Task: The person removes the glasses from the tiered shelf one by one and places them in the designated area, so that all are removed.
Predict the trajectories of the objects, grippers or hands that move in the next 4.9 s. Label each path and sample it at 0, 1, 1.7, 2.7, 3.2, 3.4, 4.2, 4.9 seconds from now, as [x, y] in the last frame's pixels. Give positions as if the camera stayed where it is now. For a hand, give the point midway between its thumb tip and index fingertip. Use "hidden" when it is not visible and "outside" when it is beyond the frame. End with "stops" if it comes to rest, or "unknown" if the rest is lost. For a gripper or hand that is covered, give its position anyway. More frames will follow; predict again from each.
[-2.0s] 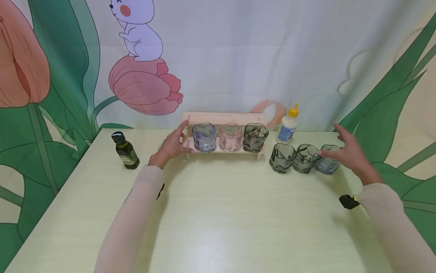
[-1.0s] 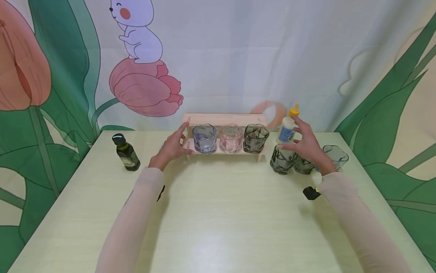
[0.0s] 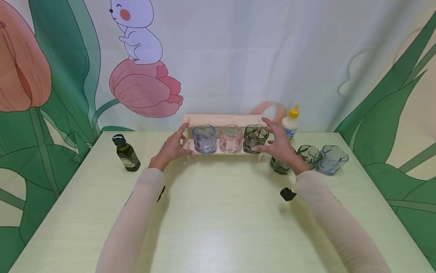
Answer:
dark gray glass: [256, 140] [255, 140] [255, 139] [255, 140] [260, 137] [263, 138] [274, 145] [283, 156]
right hand: [254, 133] [248, 134] [247, 135] [248, 135] [253, 132] [254, 132] [264, 140] [274, 151]

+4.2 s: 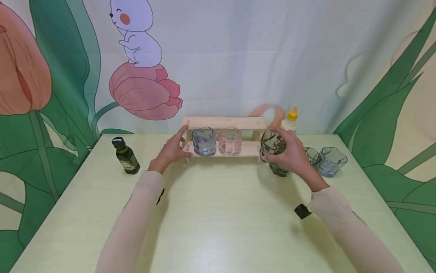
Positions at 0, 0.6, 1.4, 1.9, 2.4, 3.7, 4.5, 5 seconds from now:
dark gray glass: [273, 146] [282, 158] [287, 171] [287, 176] [287, 178] stops
right hand: [263, 142] [273, 153] [277, 165] [278, 170] [278, 172] [278, 172] [273, 151] [255, 141]

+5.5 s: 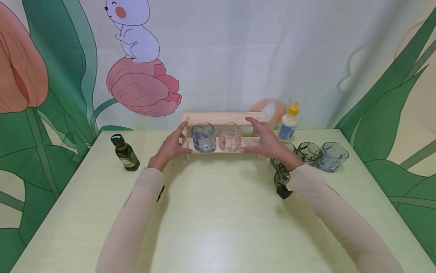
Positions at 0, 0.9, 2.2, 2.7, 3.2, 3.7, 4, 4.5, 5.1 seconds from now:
pink glass: [230, 137] [231, 137] [235, 138] [253, 138] [278, 142] [307, 153] [321, 157] [324, 166] [316, 174]
right hand: [242, 134] [229, 134] [231, 136] [247, 135] [270, 139] [296, 147] [308, 151] [311, 160] [304, 169]

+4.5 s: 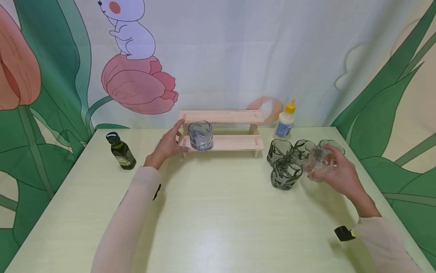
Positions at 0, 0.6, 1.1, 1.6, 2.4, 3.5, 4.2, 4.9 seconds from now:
pink glass: [320, 164] [312, 172] stops
light blue glass: [201, 136] [201, 136] [201, 136] [201, 136] [201, 136] [199, 136] [211, 135] [264, 135]
right hand: [308, 158] [301, 167] [302, 164] [289, 140] [220, 132] [199, 134] [210, 134] [257, 133]

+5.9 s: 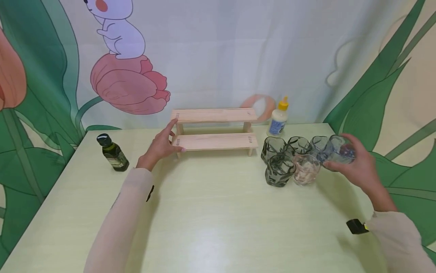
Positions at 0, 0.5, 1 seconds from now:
light blue glass: [339, 153] [339, 166] hidden
right hand: [324, 146] [325, 159] unknown

